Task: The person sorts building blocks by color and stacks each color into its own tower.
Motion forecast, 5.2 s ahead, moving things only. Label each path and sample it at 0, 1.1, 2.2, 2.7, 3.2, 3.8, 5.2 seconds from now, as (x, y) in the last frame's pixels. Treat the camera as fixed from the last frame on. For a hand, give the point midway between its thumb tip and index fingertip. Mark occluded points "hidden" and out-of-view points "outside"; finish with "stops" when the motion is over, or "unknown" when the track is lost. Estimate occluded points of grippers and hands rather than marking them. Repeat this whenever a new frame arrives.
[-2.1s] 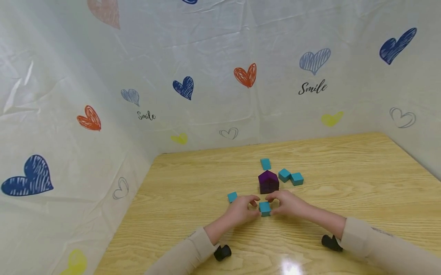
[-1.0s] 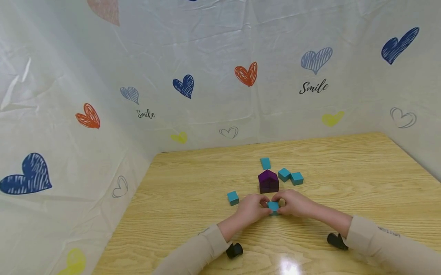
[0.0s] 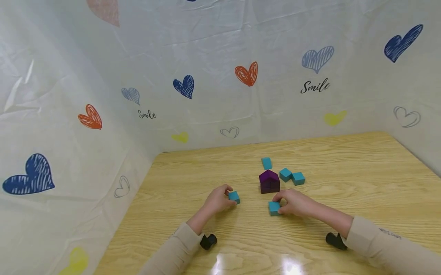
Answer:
teal cube block: (234, 198) (244, 200) (263, 208) (263, 209) stops
left hand: (233, 199) (244, 202) (263, 209) (263, 210) (263, 210) (260, 210) (259, 210)
right hand: (275, 210) (275, 210) (274, 210) (274, 210) (274, 211) (286, 191) (300, 182)

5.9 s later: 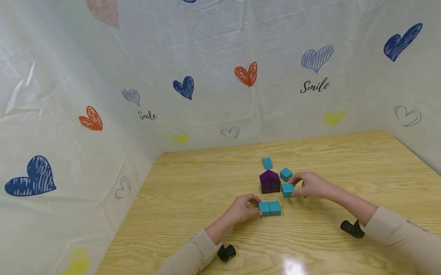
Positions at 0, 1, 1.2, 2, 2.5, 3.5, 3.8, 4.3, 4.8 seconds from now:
teal cube block: (287, 190) (264, 202) stops
right hand: (290, 192) (266, 205) (265, 206) (269, 208) (274, 211) (288, 168) (286, 171) (286, 174) (286, 174)

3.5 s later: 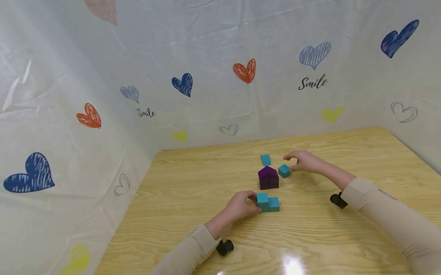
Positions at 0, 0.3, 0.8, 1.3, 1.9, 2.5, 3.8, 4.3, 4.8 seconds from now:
teal cube block: (285, 170) (285, 170) (283, 171) (284, 172) (288, 171) (287, 181) (274, 199) stops
right hand: (287, 164) (284, 167) (284, 170) (285, 171) (290, 172) (287, 183) (274, 201) (276, 202) (276, 207)

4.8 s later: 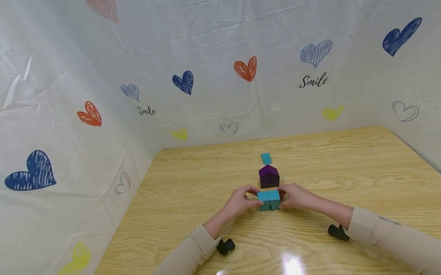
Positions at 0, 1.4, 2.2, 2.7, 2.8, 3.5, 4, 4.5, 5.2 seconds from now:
teal triangular block: (266, 158) (266, 158) (266, 158) (266, 158) (266, 158) (269, 159) (275, 160) (279, 160) (286, 160)
right hand: (277, 206) (276, 201) (280, 183) (270, 152) (268, 152) (269, 157) (276, 159) (281, 159) (288, 161)

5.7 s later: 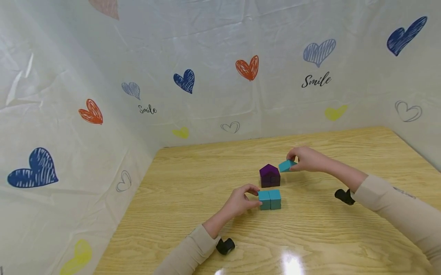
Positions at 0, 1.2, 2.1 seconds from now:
teal triangular block: (286, 166) (274, 187) (268, 193)
right hand: (288, 167) (276, 188) (268, 195)

